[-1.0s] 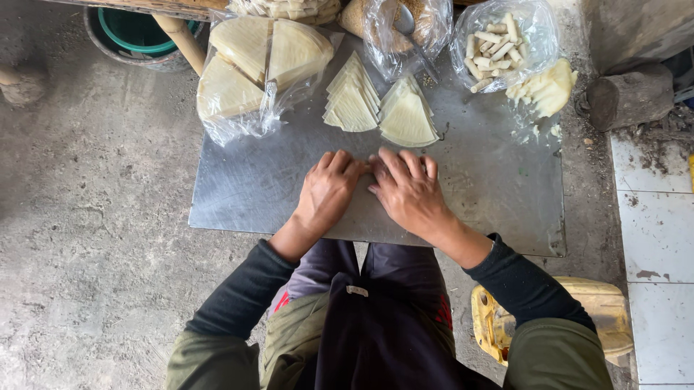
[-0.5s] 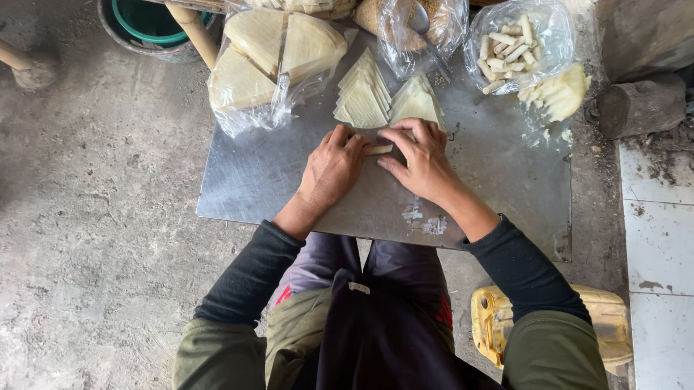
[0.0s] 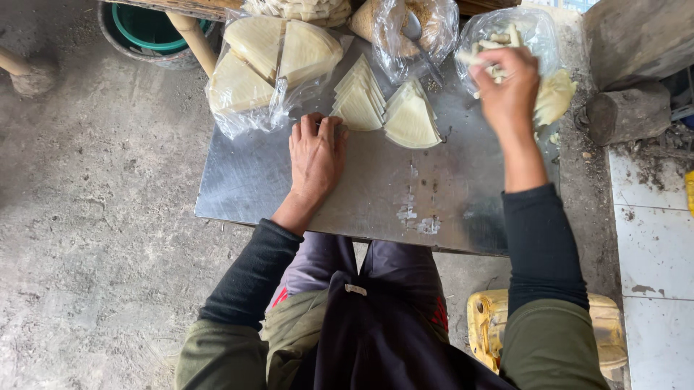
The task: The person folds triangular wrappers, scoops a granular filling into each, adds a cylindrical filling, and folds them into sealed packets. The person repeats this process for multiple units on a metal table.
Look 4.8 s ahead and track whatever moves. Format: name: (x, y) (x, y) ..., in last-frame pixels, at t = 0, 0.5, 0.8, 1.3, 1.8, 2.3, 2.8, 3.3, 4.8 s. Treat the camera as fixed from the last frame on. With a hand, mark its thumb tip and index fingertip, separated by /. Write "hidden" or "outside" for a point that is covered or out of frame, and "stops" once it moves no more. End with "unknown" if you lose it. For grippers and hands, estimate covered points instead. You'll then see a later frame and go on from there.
triangular pastry wrapper: hidden hidden hidden (386, 86) (376, 146) (382, 156) stops
metal spoon: (423, 53) (423, 53) (423, 53) (423, 53) (423, 53) (423, 53) (432, 34) (432, 39) (414, 161)
left hand: (344, 133)/(337, 120) (334, 131)/(330, 119) (334, 131)/(327, 111) (344, 136)/(336, 115) (357, 150)/(353, 142) (365, 164)/(356, 157) (363, 161)/(358, 155) (363, 160)/(357, 152) (352, 159)/(350, 149)
right hand: (472, 68)/(482, 60) (356, 133)/(356, 118) (355, 120)/(356, 117) (398, 81)/(396, 87) (378, 170)/(380, 166) (429, 96)/(447, 76) (436, 43)/(439, 36) (433, 43)/(432, 39) (453, 172)/(442, 168)

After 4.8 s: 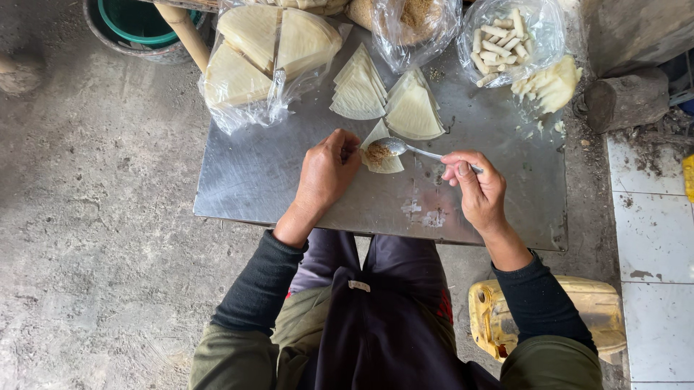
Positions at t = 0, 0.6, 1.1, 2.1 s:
metal spoon: (421, 153) (434, 133) (433, 23) (427, 41)
left hand: (355, 153)/(353, 142) (358, 154)/(354, 145) (363, 148)/(357, 141) (367, 158)/(367, 143)
right hand: (460, 163)/(448, 160) (491, 130)/(483, 131) (443, 34)/(447, 16) (393, 165)/(392, 158)

